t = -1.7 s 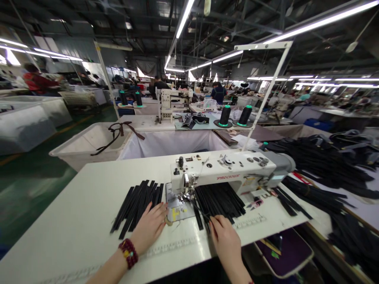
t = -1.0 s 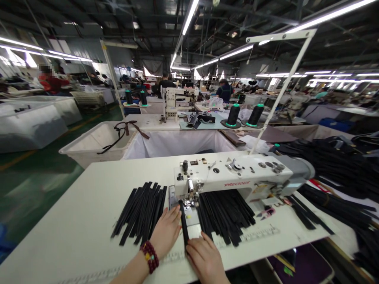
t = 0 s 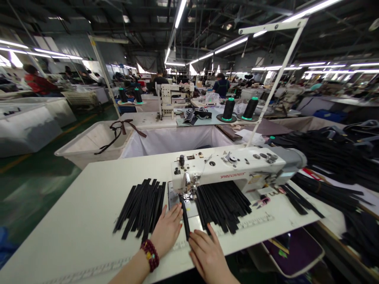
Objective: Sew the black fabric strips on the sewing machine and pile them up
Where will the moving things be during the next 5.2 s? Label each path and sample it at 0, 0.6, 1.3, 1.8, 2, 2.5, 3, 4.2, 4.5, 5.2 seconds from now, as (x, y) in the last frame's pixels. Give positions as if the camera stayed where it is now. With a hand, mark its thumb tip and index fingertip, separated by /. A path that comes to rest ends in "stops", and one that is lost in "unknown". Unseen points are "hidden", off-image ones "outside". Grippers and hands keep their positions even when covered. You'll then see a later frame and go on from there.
black fabric strip: (185, 220) (184, 209) (181, 200) (180, 198) (179, 197) (178, 195) hidden (184, 215) (184, 215) (185, 218)
left hand: (178, 222)/(185, 211) (179, 213)/(183, 204) (178, 209)/(182, 201) (179, 208)/(182, 199) (179, 208)/(182, 199) (177, 199)/(181, 196) unknown
right hand: (189, 248)/(186, 241) (188, 227)/(184, 224) (185, 206)/(181, 202) (192, 226)/(186, 220) (195, 234)/(188, 227) (196, 233)/(188, 229) (192, 230)/(188, 231) (188, 243)/(183, 235) (188, 242)/(183, 235) (190, 256)/(186, 245)

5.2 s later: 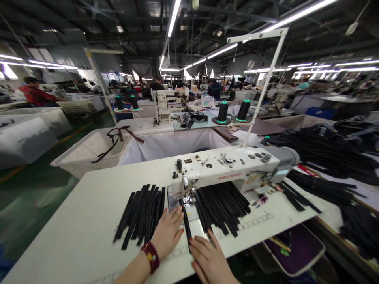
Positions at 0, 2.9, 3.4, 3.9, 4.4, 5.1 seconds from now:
black fabric strip: (186, 222) (161, 215) (159, 206) (150, 206) (151, 203) (151, 203)
black fabric strip: hidden hidden hidden hidden (209, 216) (185, 224)
pile of black fabric strips: (141, 213) (139, 216) (138, 215) (124, 217) (126, 215) (126, 215)
left hand: (180, 228)/(186, 216) (162, 233)/(166, 216) (171, 231)/(174, 214) (154, 226)/(159, 213) (181, 245)/(187, 228) (178, 225)/(184, 213)

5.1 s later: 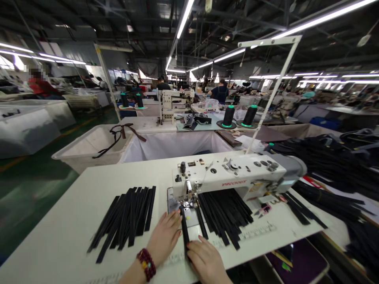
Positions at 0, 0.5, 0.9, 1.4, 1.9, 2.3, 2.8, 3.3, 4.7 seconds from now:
black fabric strip: (184, 229) (185, 225) (185, 227) (185, 223) (183, 211) (182, 207) (181, 209) (176, 211) (185, 222)
left hand: (176, 229)/(184, 218) (177, 226)/(184, 215) (179, 227)/(184, 216) (177, 222)/(183, 211) (177, 218)/(182, 208) (177, 218)/(182, 207) (175, 208)/(181, 205) (171, 200)/(168, 205) (180, 223)/(184, 211)
right hand: (193, 255)/(186, 255) (192, 252)/(186, 251) (191, 261)/(186, 253) (189, 254)/(185, 244) (184, 234)/(182, 225) (185, 221)/(179, 216) (184, 221)/(179, 215) (186, 223)/(180, 216) (190, 245)/(183, 234)

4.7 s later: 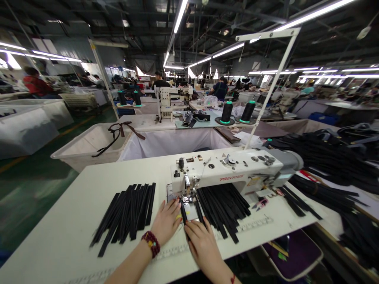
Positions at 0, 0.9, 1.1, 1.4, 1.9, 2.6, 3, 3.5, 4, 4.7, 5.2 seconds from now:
black fabric strip: (184, 216) (183, 211) (182, 208) (181, 205) (181, 203) hidden hidden hidden (168, 195) (158, 199) (158, 199)
black fabric strip: (198, 209) (198, 209) (198, 209) (198, 209) (198, 209) (198, 209) (198, 209) (198, 209) (200, 212) (188, 238) (183, 216)
left hand: (180, 217)/(183, 206) (179, 217)/(182, 205) (179, 215)/(182, 203) (179, 214)/(182, 203) (180, 212)/(182, 201) (181, 212)/(182, 200) (181, 212)/(181, 201) (177, 207)/(181, 202) (164, 207)/(173, 202) (178, 234)/(188, 221) (177, 218)/(183, 208)
right hand: (189, 237)/(182, 227) (188, 231)/(182, 224) (189, 225)/(182, 218) (186, 215)/(180, 210) (187, 215)/(182, 209) (197, 241)/(187, 235) (196, 241)/(187, 235) (203, 236)/(200, 225) (211, 231)/(207, 232) (206, 268)/(196, 259) (191, 242)/(185, 236)

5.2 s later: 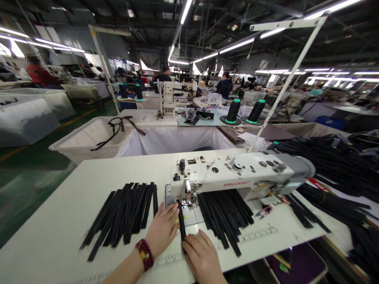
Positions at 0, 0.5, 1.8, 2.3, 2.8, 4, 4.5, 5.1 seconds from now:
black fabric strip: (181, 222) (182, 223) (181, 214) (180, 207) hidden hidden hidden (168, 195)
right hand: (188, 252)/(182, 245) (188, 245)/(182, 241) (184, 228)/(180, 224) (182, 215)/(179, 209) (186, 242)/(183, 233) (184, 242)/(187, 239) (186, 245)/(187, 242) (192, 250)/(184, 244)

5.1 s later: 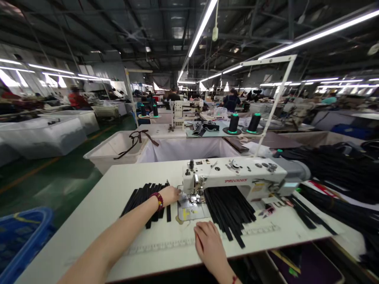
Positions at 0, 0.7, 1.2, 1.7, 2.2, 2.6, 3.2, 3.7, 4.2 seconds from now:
black fabric strip: (179, 192) (192, 226) (193, 218) (193, 218) (193, 220) (192, 214) (192, 214) (191, 213) (192, 216)
left hand: (181, 195)/(177, 200) (184, 220)/(188, 213) (188, 221)/(191, 209) (187, 219)/(191, 208) (189, 226)/(192, 213) (189, 219)/(192, 207) (188, 217)/(191, 209) (176, 200)/(177, 204) (194, 198)/(192, 198)
right hand: (200, 236)/(193, 230) (198, 239)/(189, 237) (197, 229)/(189, 224) (194, 230)/(188, 225) (200, 256)/(193, 242) (197, 240)/(191, 229) (196, 238)/(191, 229) (199, 238)/(191, 229) (199, 238)/(191, 229)

